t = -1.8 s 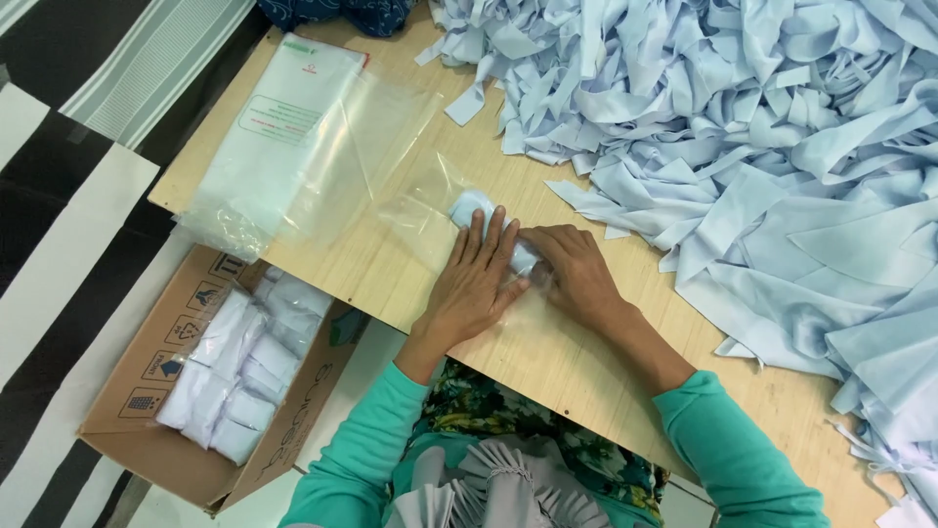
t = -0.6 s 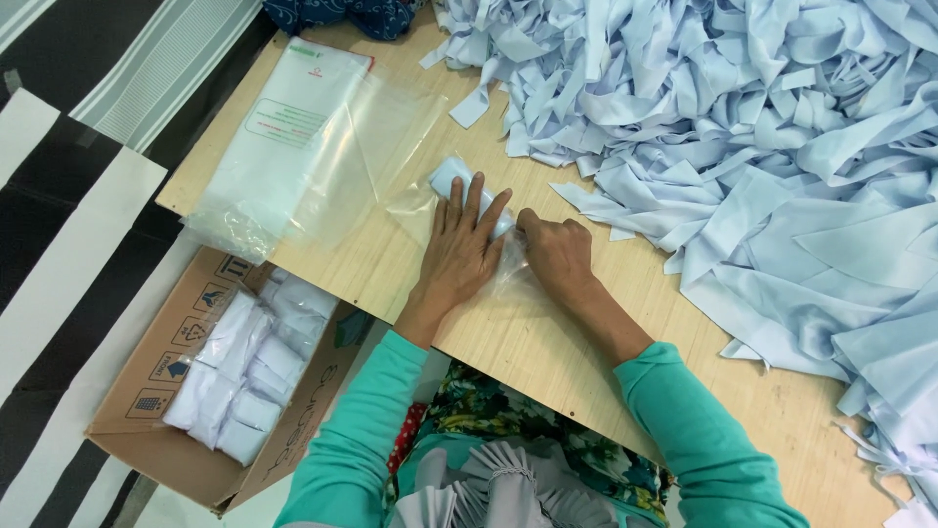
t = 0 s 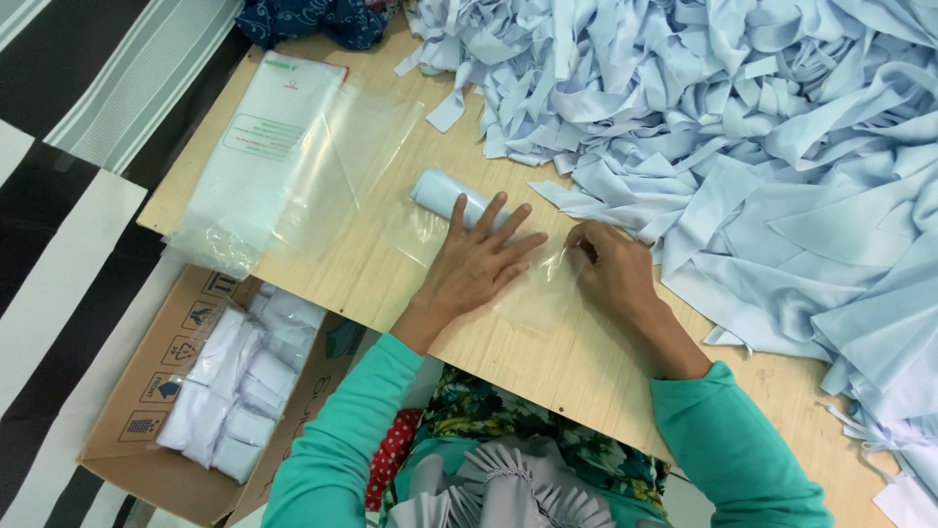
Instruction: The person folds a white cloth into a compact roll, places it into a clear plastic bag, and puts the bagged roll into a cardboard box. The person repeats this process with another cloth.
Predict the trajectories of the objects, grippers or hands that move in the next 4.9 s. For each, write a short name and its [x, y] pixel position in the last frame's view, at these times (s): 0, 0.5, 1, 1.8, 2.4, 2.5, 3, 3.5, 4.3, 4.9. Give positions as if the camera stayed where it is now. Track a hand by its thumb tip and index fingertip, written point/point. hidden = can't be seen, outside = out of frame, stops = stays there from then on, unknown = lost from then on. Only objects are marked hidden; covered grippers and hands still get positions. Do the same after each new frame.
clear plastic bag with rolled white cloth: [469, 211] [413, 186] [405, 183] stops
white cloth piece: [891, 352] [891, 352] outside [781, 378] [635, 345] [626, 334] [704, 310] [682, 354] [667, 362] [663, 364]
left hand: [530, 269]/[546, 234] [483, 220]/[477, 184] [686, 301]/[714, 279] [656, 324]/[662, 323] [534, 259]/[538, 253] [542, 252]/[544, 246] [557, 211]/[571, 203] [514, 344]/[533, 344] [489, 357]/[503, 347] [512, 332]/[514, 321]
right hand: [578, 242]/[573, 238] [611, 260]/[604, 254] [883, 350]/[908, 327] [811, 350]/[802, 324] [743, 327]/[768, 302] [724, 324]/[740, 298] [844, 310]/[845, 296] [779, 446]/[764, 431] [750, 458]/[740, 453] [743, 429]/[742, 423]

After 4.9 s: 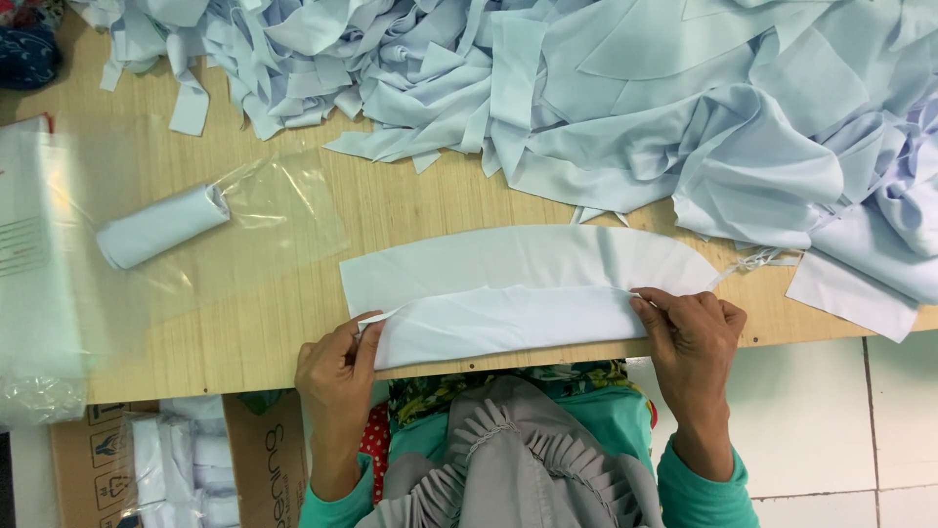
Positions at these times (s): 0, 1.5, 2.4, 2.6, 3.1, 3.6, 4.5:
white cloth piece: [520, 298] [539, 289] [519, 348] stops
white cloth piece with dark line: [758, 169] [769, 167] [649, 253] [639, 274] [551, 261] [532, 285] [510, 257]
left hand: [377, 330]/[376, 316] [484, 345]/[457, 281] [572, 277]/[562, 230] [559, 280]/[570, 244] [417, 272]/[426, 252] [375, 303]/[354, 295] [345, 277]/[342, 273]
right hand: [638, 302]/[637, 296] [706, 233]/[725, 212] [698, 251]/[680, 232] [617, 252]/[586, 217] [650, 206]/[639, 199] [669, 201]/[686, 189] [639, 187]/[637, 153]

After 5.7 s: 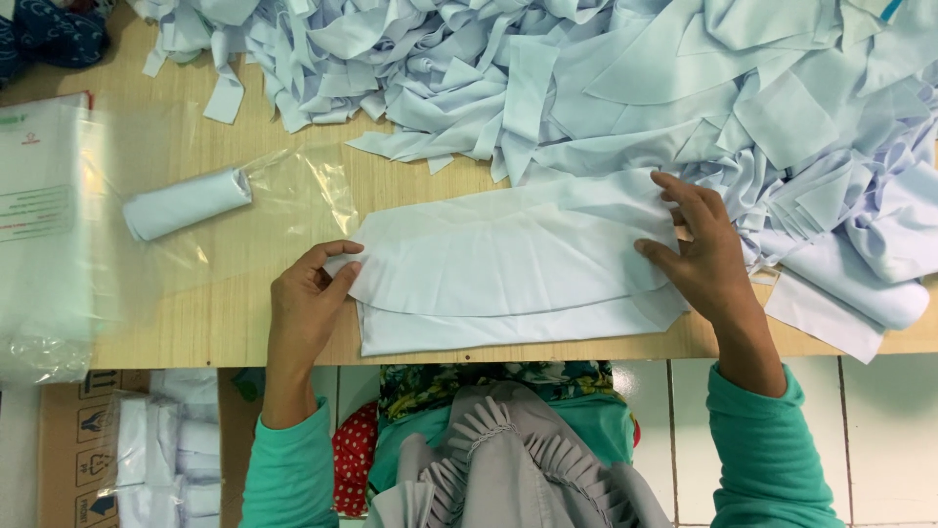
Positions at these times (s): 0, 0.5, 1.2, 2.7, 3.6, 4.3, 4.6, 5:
white cloth piece with dark line: [510, 249] [520, 254] [518, 282] [518, 245] [521, 252] stops
left hand: [348, 269]/[355, 255] [343, 262]/[354, 255] [344, 300]/[354, 291] [337, 249]/[347, 240] [330, 263]/[349, 257] [343, 269]/[365, 265] [346, 278]/[364, 274] [350, 281]/[370, 279]
right hand: [645, 244]/[660, 171] [668, 250]/[670, 209] [671, 276]/[672, 251] [696, 222]/[697, 200] [692, 227]/[689, 211] [676, 266]/[668, 246] [683, 273]/[660, 252] [669, 262]/[663, 266]

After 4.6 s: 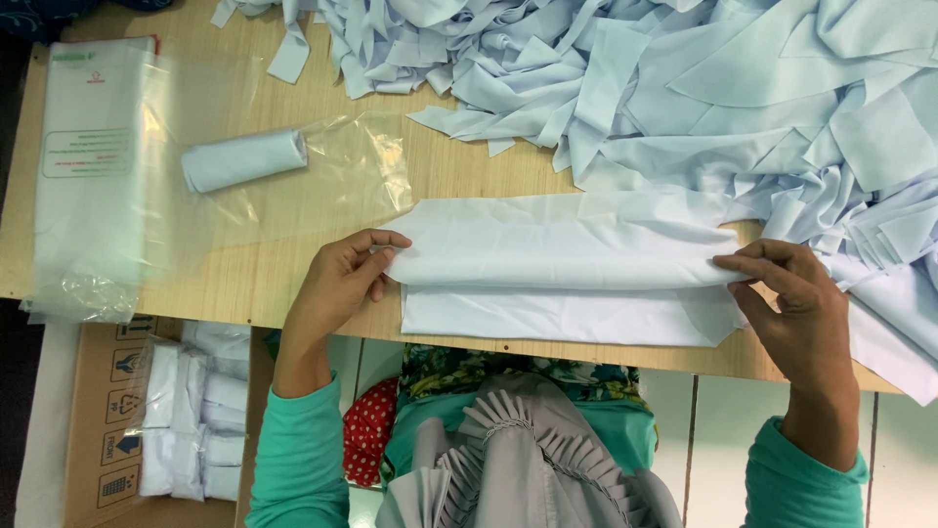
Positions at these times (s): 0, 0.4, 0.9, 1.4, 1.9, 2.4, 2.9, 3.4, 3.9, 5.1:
white cloth piece with dark line: [564, 243] [564, 244] [560, 237] [558, 238] [555, 239] [545, 240] [585, 225] [532, 243] [529, 229] [560, 252]
left hand: [389, 250]/[408, 247] [393, 253]/[412, 253] [403, 266]/[400, 264] [394, 266]/[388, 260] [416, 277]/[427, 263] [425, 266]/[437, 259] [423, 263]/[431, 273] [456, 255]/[438, 255] [473, 215]/[467, 223] [416, 221]/[411, 229]
right hand: [741, 285]/[721, 261] [728, 272]/[719, 275] [716, 244]/[723, 266] [715, 247]/[717, 235] [663, 280]/[664, 260] [635, 263]/[630, 253] [445, 256]/[398, 264] [441, 225]/[428, 218] [437, 139]/[422, 117] [687, 237]/[688, 233]

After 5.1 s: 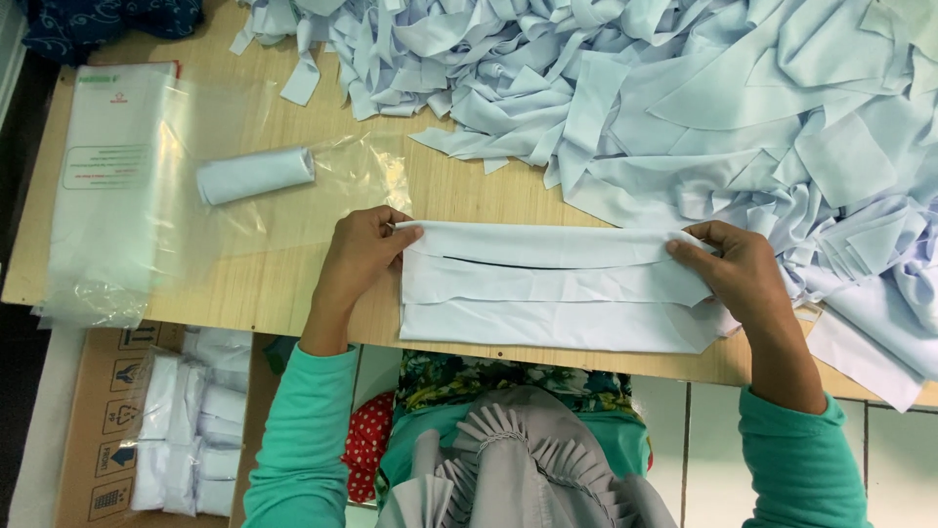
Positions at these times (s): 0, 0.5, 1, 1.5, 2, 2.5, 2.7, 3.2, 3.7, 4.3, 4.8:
white cloth piece: [557, 320] [557, 320] [557, 320] [557, 320] [557, 320] [557, 320] [557, 320] [560, 315] [552, 312] [516, 314] [522, 317]
white cloth piece with dark line: [554, 261] [551, 268] [565, 266] [563, 269] [555, 270] [587, 277] [587, 277] [598, 275] [591, 272] [547, 277] [549, 277]
small frayed fabric scrap: hidden hidden hidden hidden hidden [753, 319] [824, 315] [806, 319] stops
left hand: [419, 229]/[413, 237] [421, 233]/[415, 228] [421, 234]/[411, 238] [416, 236]/[407, 238] [421, 233]/[407, 207] [665, 235]/[677, 232] [698, 239]/[722, 239] [694, 261]/[716, 255] [703, 263]/[710, 260] [647, 249]/[654, 268] [652, 262]/[663, 254]
right hand: [672, 245]/[674, 242] [687, 256]/[699, 242] [709, 248]/[710, 262] [699, 254]/[713, 272] [702, 257]/[720, 252] [756, 305]/[762, 294] [830, 342]/[841, 334] [712, 306]/[742, 316] [708, 307]/[710, 314] [637, 308]/[648, 299] [651, 339]/[648, 310]

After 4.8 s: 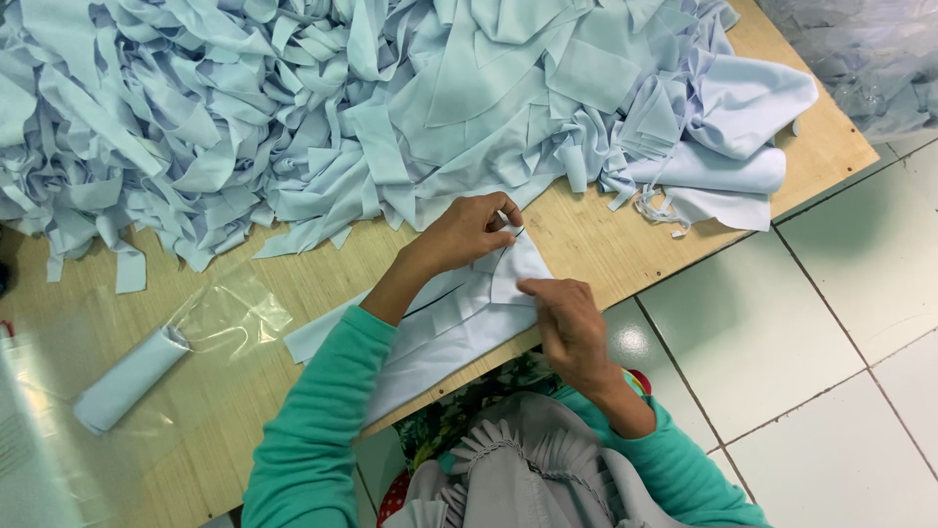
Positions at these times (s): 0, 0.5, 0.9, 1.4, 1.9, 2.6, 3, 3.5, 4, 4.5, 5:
white cloth piece: [447, 345] [454, 339] [456, 334] [508, 308] [503, 316] [500, 315] [501, 316] [501, 321] [516, 312] stops
white cloth piece with dark line: [440, 302] [450, 298] [455, 298] [501, 271] [494, 277] [500, 280] [506, 284] [493, 277] stops
left hand: [511, 239]/[515, 227] [506, 239]/[518, 220] [504, 236]/[512, 222] [572, 209]/[577, 201] [571, 204]/[571, 208] [560, 212]/[581, 208] [554, 212]/[570, 211] [555, 216]/[566, 211] [561, 209]/[566, 201] [551, 208]/[565, 210] [533, 219]/[544, 221]
right hand: [540, 305]/[519, 284] [533, 295]/[568, 286] [530, 296]/[560, 300] [608, 262]/[624, 263] [588, 284]/[582, 281] [593, 283]/[584, 281] [596, 290]/[583, 284] [582, 282]/[609, 261] [604, 274]/[615, 274] [595, 291]/[587, 282] [602, 295]/[582, 283]

